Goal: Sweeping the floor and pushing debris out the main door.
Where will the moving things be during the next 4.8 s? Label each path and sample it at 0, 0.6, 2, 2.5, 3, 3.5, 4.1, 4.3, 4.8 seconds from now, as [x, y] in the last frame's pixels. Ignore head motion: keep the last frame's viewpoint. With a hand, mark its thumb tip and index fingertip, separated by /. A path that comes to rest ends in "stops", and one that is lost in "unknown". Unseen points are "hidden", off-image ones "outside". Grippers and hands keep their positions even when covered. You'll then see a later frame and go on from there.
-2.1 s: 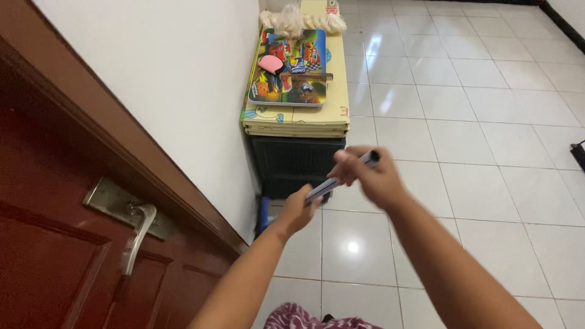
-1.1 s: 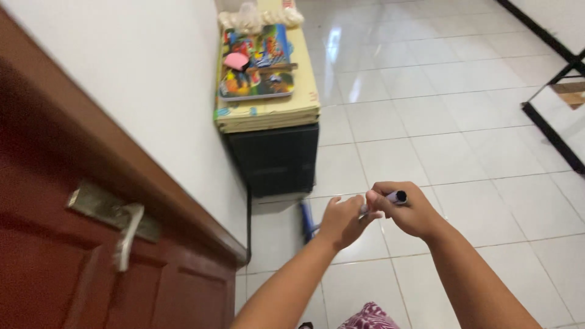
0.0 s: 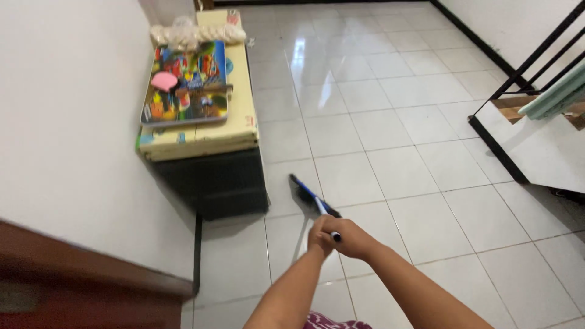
blue broom with black bristles: [321, 207] [332, 192] [298, 113] [279, 70] [283, 59] [295, 34] [285, 41] [288, 35] [295, 30]
left hand: [333, 224]/[336, 221] [346, 168]/[343, 175] [323, 116]/[322, 119] [294, 90]/[290, 83] [298, 66]/[299, 62] [293, 66]/[291, 67] [290, 54]/[290, 52] [286, 48]/[286, 49] [294, 28]/[293, 29]
right hand: [316, 239]/[319, 237] [313, 131]/[326, 149] [309, 98]/[316, 104] [285, 79]/[287, 83] [288, 38]/[290, 41] [299, 47]/[297, 45] [291, 47]/[290, 49] [297, 44]/[299, 42] [298, 32]/[300, 37]

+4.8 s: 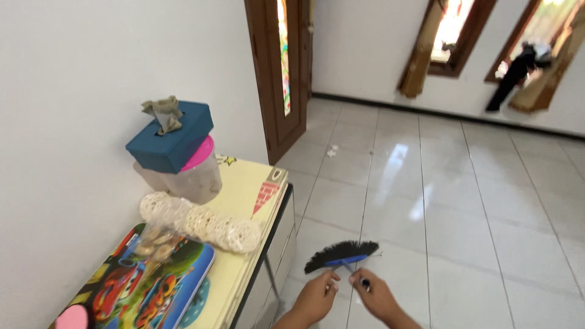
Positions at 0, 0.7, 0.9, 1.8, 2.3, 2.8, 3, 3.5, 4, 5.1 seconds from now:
blue broom with black bristles: [348, 267] [375, 227] [361, 245] hidden hidden hidden hidden [380, 231] [380, 234] [374, 271]
left hand: [337, 286]/[337, 278] [389, 240]/[383, 218] [396, 235]/[390, 203] [393, 231]/[410, 210] [393, 232]/[412, 213] [396, 225]/[412, 211] [400, 216]/[406, 214] [392, 202]/[399, 200] [389, 202]/[398, 200] [398, 231]/[392, 231]
right hand: [350, 278]/[354, 281] [381, 198]/[383, 206] [390, 214]/[388, 221] [391, 219]/[388, 224] [394, 220]/[391, 226] [393, 219]/[388, 219] [429, 207]/[419, 196] outside unknown

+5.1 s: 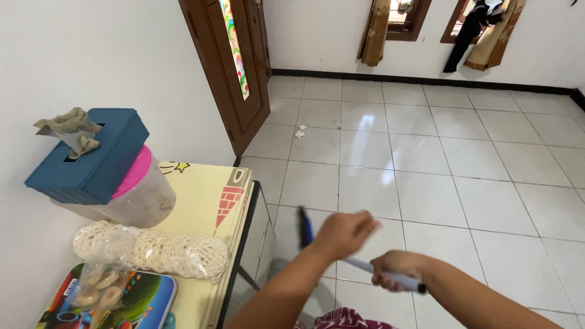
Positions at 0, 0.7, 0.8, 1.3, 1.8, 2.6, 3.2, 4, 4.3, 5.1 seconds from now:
blue broom with black bristles: [355, 263] [344, 234] [336, 218] [282, 184] [312, 141] [320, 136] [353, 150] [343, 115] [413, 127] [376, 87]
left hand: [377, 230]/[371, 228] [295, 179]/[296, 189] [284, 175]/[285, 185] [262, 134]/[262, 138] [267, 109]/[266, 113] [274, 104]/[275, 109] [298, 93]/[299, 96] [296, 73]/[297, 77] [318, 63]/[318, 69] [354, 42]/[354, 47]
right hand: [373, 264]/[371, 270] [364, 252]/[367, 254] [360, 251]/[363, 251] [303, 181]/[298, 185] [321, 145]/[322, 148] [336, 138]/[336, 144] [384, 133]/[377, 138] [360, 124]/[361, 124] [419, 138]/[423, 141] [401, 89]/[397, 94]

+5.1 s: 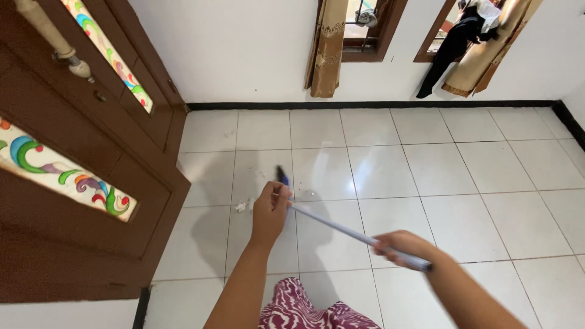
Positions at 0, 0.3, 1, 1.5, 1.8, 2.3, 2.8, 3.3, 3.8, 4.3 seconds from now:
blue broom with black bristles: [338, 228] [414, 204] [337, 144] [442, 102] [384, 92] [326, 95] [352, 96] [269, 82] [250, 79] [216, 69]
left hand: [287, 189]/[288, 192] [282, 156]/[286, 161] [292, 85]/[293, 91] [334, 46]/[335, 54] [313, 47]/[314, 55] [294, 50]/[296, 56] [249, 46]/[254, 52] [198, 65]/[203, 70] [169, 53]/[170, 59] [106, 30]/[83, 26]
right hand: [383, 246]/[376, 243] [434, 232]/[435, 223] [372, 151]/[369, 150] [452, 104]/[452, 109] [390, 107]/[390, 109] [355, 95]/[346, 94] [355, 98]/[356, 102] [288, 75]/[287, 80] [265, 69]/[268, 72] [228, 61]/[229, 65]

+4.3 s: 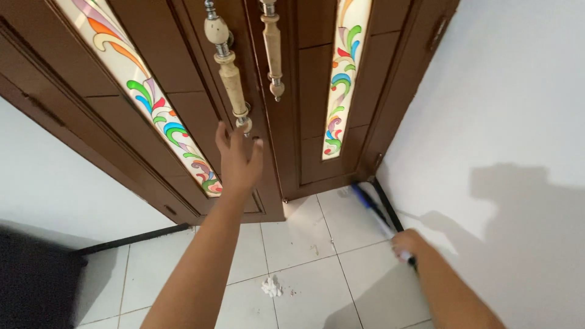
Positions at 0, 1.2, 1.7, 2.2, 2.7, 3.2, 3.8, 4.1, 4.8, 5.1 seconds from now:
blue broom with black bristles: [386, 228] [283, 247] [131, 295] [261, 261] outside [298, 258] outside [351, 258] [239, 266] [319, 253]
left hand: [258, 141]/[245, 123] [117, 202]/[108, 187] [41, 274]/[39, 265] [100, 238]/[99, 226] [96, 243]/[96, 232] [118, 249]/[115, 239] [210, 209]/[207, 200] [207, 202]/[201, 193] [218, 129]/[193, 104] [243, 107]/[207, 86]
right hand: [404, 242]/[405, 243] [330, 255]/[320, 243] [152, 291]/[155, 296] [291, 262]/[292, 264] outside [332, 251]/[328, 249] [354, 289]/[342, 289] [395, 239]/[383, 239] [268, 262]/[265, 258] [355, 253]/[351, 252]

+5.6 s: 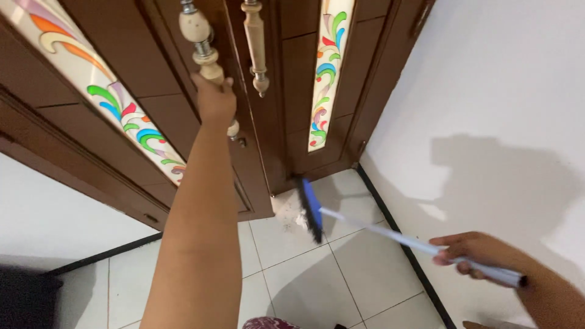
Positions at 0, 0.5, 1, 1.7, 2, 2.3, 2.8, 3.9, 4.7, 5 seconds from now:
blue broom with black bristles: [384, 232] [385, 202] [370, 206] [292, 232] [322, 226] [311, 255] [277, 252] [323, 255] [254, 259] [265, 275]
brown door leaf with stained glass: [128, 114] [127, 137] [130, 171] [66, 214] [5, 241] outside outside [127, 137] [112, 99] [113, 92]
left hand: [228, 82]/[201, 69] [202, 129]/[162, 110] [166, 214]/[131, 200] [71, 291]/[36, 284] [29, 324]/outside outside outside [199, 163]/[165, 152] [237, 147]/[221, 132] [236, 148]/[223, 133]
right hand: [438, 255]/[432, 249] [398, 219]/[398, 221] [403, 220]/[399, 220] [312, 241]/[313, 243] [350, 238]/[352, 243] [328, 251]/[329, 258] [305, 256]/[305, 258] [314, 190]/[315, 208] [290, 201]/[275, 215] [306, 222]/[290, 230]

